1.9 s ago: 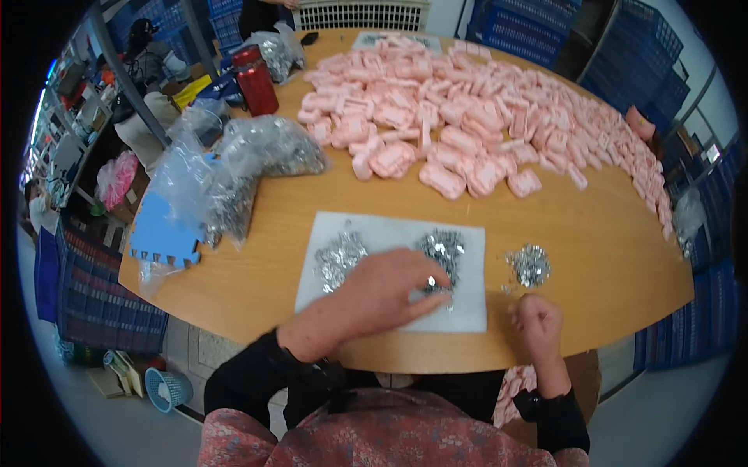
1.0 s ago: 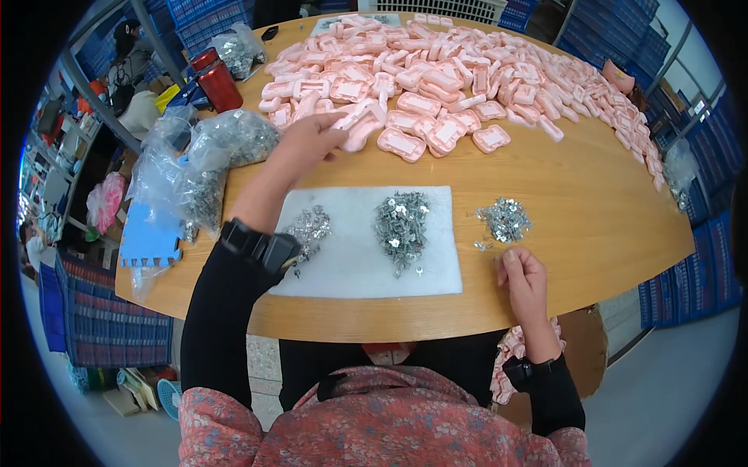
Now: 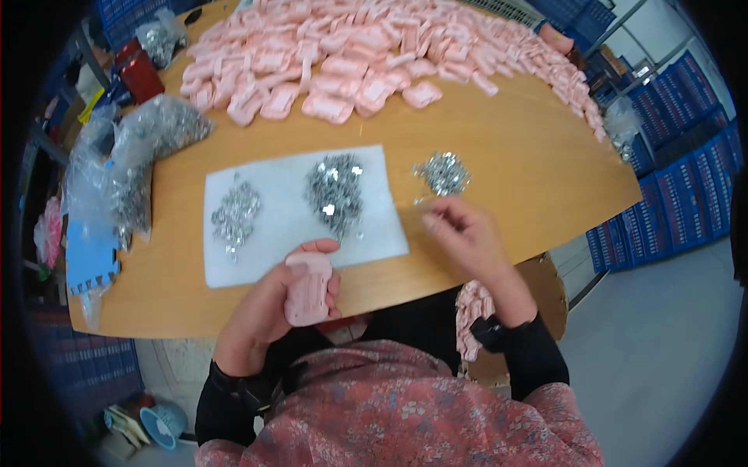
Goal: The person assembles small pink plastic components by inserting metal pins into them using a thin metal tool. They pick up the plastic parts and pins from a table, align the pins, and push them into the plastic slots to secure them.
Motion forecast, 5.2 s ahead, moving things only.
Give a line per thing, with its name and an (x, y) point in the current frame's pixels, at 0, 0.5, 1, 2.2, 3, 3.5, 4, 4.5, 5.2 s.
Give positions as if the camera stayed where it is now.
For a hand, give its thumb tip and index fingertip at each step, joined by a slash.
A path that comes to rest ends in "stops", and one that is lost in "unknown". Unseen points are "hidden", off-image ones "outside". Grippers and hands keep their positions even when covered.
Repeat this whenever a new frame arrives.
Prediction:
pink plastic shell: (307, 288) (299, 286) (301, 291) (322, 262) (330, 255) (324, 252) (329, 268) (334, 274) (343, 280)
thin metal tool: hidden (389, 163) (385, 191) (371, 240) (383, 232) (382, 223) (366, 240) (346, 245) (380, 235)
left hand: (306, 265)/(338, 250) (279, 247)/(328, 250) (282, 251)/(332, 255) (339, 252)/(343, 227) (352, 248)/(353, 220) (344, 237)/(340, 211) (303, 222)/(357, 226) (311, 225)/(356, 252) (325, 230)/(369, 253)
right hand: (426, 222)/(427, 215) (381, 177)/(386, 170) (387, 194)/(387, 187) (362, 252)/(362, 243) (367, 246)/(376, 249) (360, 247)/(358, 245) (362, 258)/(364, 244) (357, 261)/(360, 247) (358, 247)/(363, 239)

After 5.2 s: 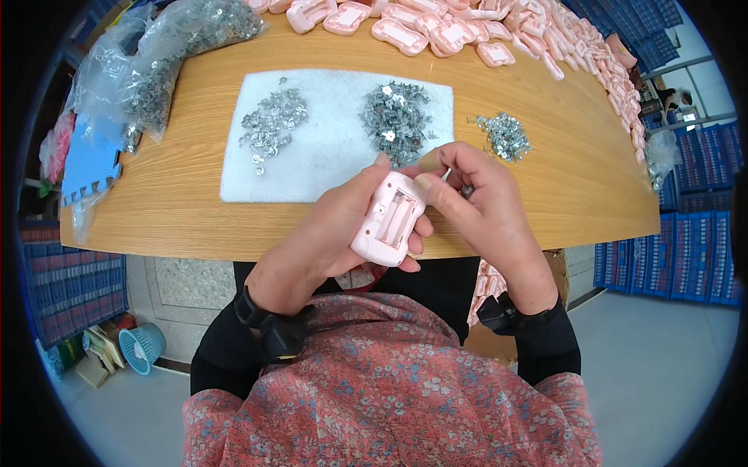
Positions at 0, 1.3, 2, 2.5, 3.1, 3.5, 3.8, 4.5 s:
pink plastic shell: (388, 218) (366, 216) (336, 205) (346, 202) (360, 178) (314, 177) (253, 189) (249, 193)
thin metal tool: (448, 176) (450, 177) (492, 158) (457, 136) (431, 168) (436, 157) (455, 168) (322, 97)
left hand: (382, 157)/(425, 194) (373, 182)/(414, 192) (335, 174)/(352, 155) (334, 167)/(371, 155) (385, 167)/(389, 146) (312, 147)/(340, 139) (244, 165)/(274, 144) (257, 175)/(272, 153)
right hand: (420, 183)/(425, 177) (405, 198)/(400, 184) (489, 163)/(492, 157) (452, 147)/(453, 138) (409, 176)/(420, 167) (434, 166)/(443, 164) (444, 170)/(448, 162) (326, 121)/(331, 121)

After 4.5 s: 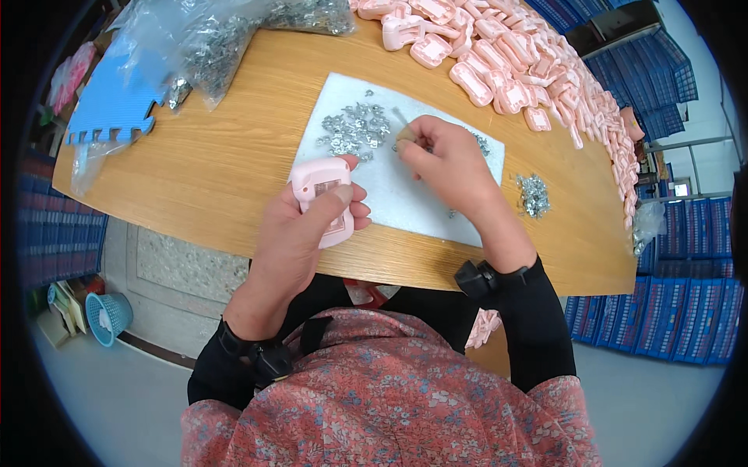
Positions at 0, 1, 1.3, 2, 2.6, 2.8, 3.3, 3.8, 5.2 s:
pink plastic shell: (324, 201) (349, 175) (335, 188) (405, 221) (458, 247) (447, 243) (439, 247) (436, 260) (431, 255)
thin metal tool: (407, 125) (490, 163) (602, 212) (555, 229) (508, 259) (499, 258) (500, 243) (449, 250) (507, 237)
small metal contact pin: hidden (452, 170) (576, 203) (535, 227) (489, 251) (477, 252) (472, 240) hidden hidden
left hand: (345, 187)/(351, 165) (386, 183)/(378, 146) (368, 188)/(356, 152) unknown
right hand: (406, 149)/(407, 150) (461, 174)/(455, 175) (582, 207)/(577, 206) (546, 233)/(547, 234) (498, 261)/(508, 253) (487, 261)/(497, 252) (482, 243)/(482, 242) (469, 251)/(473, 243) (487, 244)/(481, 224)

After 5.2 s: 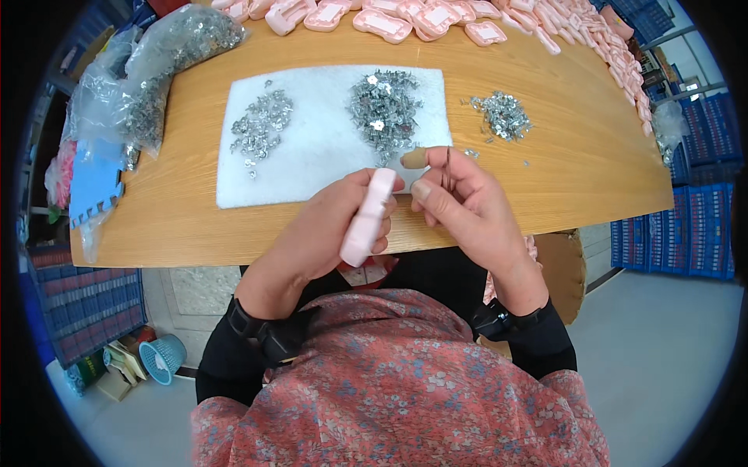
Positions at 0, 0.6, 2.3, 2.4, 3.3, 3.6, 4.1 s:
pink plastic shell: (368, 217) (356, 219) (347, 219) (344, 215) (306, 209) stops
thin metal tool: (448, 170) (430, 170) hidden hidden (366, 95) (428, 160) (455, 169)
left hand: (372, 182)/(403, 184) (363, 187)/(398, 194) (336, 163)/(392, 190) (328, 156)/(390, 181) (272, 156)/(341, 161) stops
right hand: (418, 187)/(410, 165) (392, 196)/(392, 182) (495, 167)/(493, 157) (497, 166)/(494, 157) (361, 115)/(362, 101) (415, 166)/(418, 152) (437, 169)/(443, 159)

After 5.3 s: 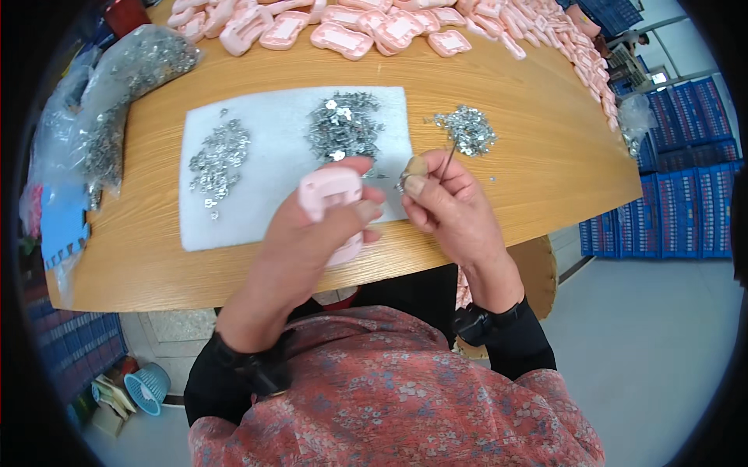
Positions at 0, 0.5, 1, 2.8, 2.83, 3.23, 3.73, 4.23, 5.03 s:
pink plastic shell: (333, 212) (348, 195) (340, 203) (361, 244) (362, 244) (376, 245) (330, 217) (338, 217) (447, 249)
thin metal tool: (446, 165) (419, 179) (434, 175) (413, 199) (416, 200) (434, 189) (423, 228) (461, 234) (511, 243)
small metal contact pin: (402, 182) (385, 204) (388, 203) (370, 223) (371, 223) hidden hidden hidden hidden
left hand: (365, 202)/(362, 167) (384, 209)/(379, 162) (379, 213)/(374, 162) (338, 181)/(379, 189) (338, 181)/(380, 190) (362, 229)/(378, 197) (340, 185)/(370, 181) (350, 187)/(380, 181) (411, 236)/(424, 233)
right hand: (414, 176)/(414, 174) (396, 206)/(397, 201) (398, 203)/(402, 204) (379, 219)/(375, 208) (379, 220)/(376, 210) (390, 217)/(388, 209) (384, 224)/(376, 197) (376, 255)/(366, 237) (471, 250)/(464, 236)

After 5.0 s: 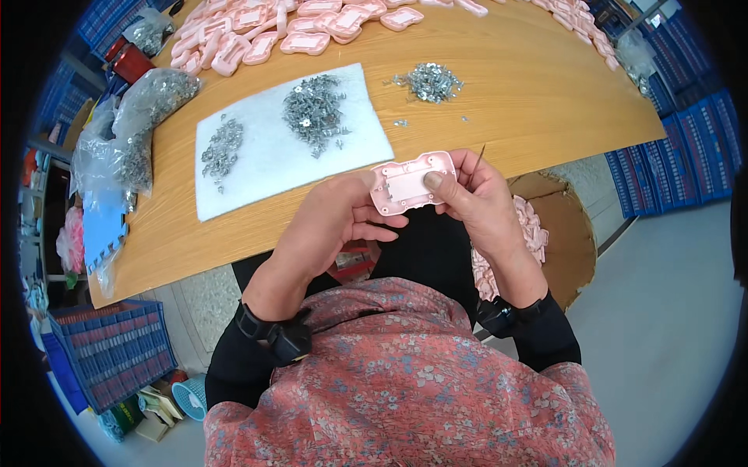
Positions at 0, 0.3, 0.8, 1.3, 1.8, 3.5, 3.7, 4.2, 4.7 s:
pink plastic shell: hidden hidden hidden hidden hidden (258, 51) (287, 104) (282, 173) (323, 165)
thin metal tool: (477, 163) (479, 175) (488, 175) (477, 182) hidden (413, 119) (397, 109) hidden hidden
small metal contact pin: (401, 123) (401, 123) (401, 123) (401, 123) (401, 123) (395, 121) (373, 118) hidden hidden
left hand: (370, 172)/(394, 175) (388, 196)/(399, 192) (406, 210)/(414, 197) (406, 190)/(411, 176) (362, 171)/(373, 160) (262, 32)/(268, 34) (300, 81)/(317, 77) (298, 163)/(291, 138) (348, 154)/(336, 128)
right hand: (431, 175)/(429, 169) (434, 186)/(432, 179) (445, 180)/(440, 177) (439, 185)/(436, 181) (551, 244)/(568, 234) (407, 124)/(409, 121) (391, 118)/(390, 108) (340, 162)/(348, 155) (372, 152)/(366, 153)

